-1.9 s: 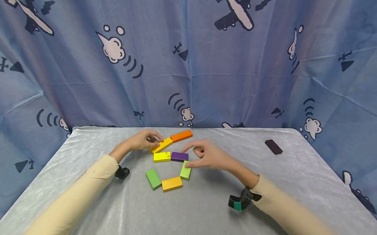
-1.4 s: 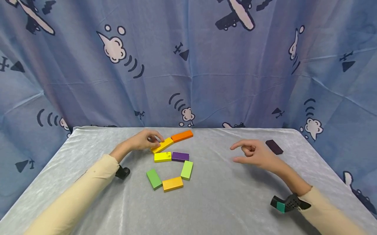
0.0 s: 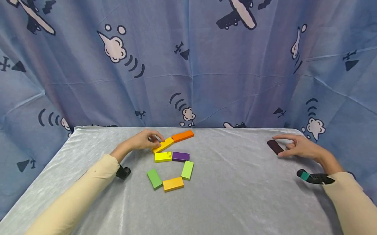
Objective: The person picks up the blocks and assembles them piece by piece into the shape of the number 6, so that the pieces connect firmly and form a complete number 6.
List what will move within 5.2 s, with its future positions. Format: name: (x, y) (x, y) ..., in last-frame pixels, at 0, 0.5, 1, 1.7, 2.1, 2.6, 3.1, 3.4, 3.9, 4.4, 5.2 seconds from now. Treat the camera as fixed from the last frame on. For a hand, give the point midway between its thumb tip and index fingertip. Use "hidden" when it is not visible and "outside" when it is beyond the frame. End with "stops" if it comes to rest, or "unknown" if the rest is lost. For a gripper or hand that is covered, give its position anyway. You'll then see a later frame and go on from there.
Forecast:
dark brown block: (276, 148) (275, 147) (269, 146) (244, 150) (229, 154) (216, 159) (205, 162) (197, 163) (185, 163) (171, 163) (156, 163)
right hand: (282, 146) (280, 146) (274, 145) (250, 149) (235, 153) (222, 158) (210, 161) (203, 162) (190, 161) (177, 162) (162, 161)

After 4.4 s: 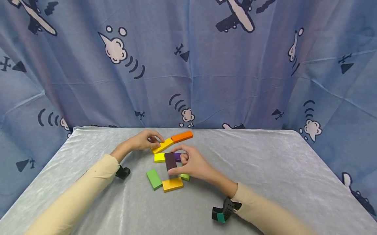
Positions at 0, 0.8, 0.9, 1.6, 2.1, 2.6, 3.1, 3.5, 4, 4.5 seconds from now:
dark brown block: (171, 163) (156, 163) (155, 163) (150, 160) stops
right hand: (176, 162) (162, 161) (161, 162) (155, 159) stops

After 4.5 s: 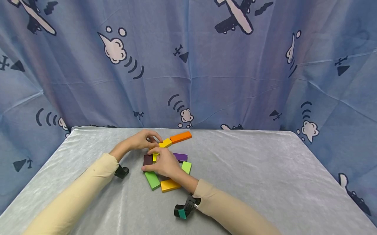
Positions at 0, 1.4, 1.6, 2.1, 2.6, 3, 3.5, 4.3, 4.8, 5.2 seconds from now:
right hand: (151, 160) (152, 158) (152, 158) (152, 158) (153, 159) (153, 159) (153, 159) (154, 158) (172, 175) (175, 184)

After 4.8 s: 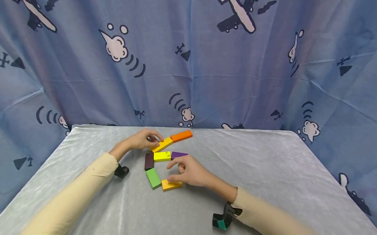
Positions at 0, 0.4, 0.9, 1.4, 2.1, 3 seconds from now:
right hand: (173, 174) (177, 183) (177, 184) (187, 177) (193, 176) (192, 176)

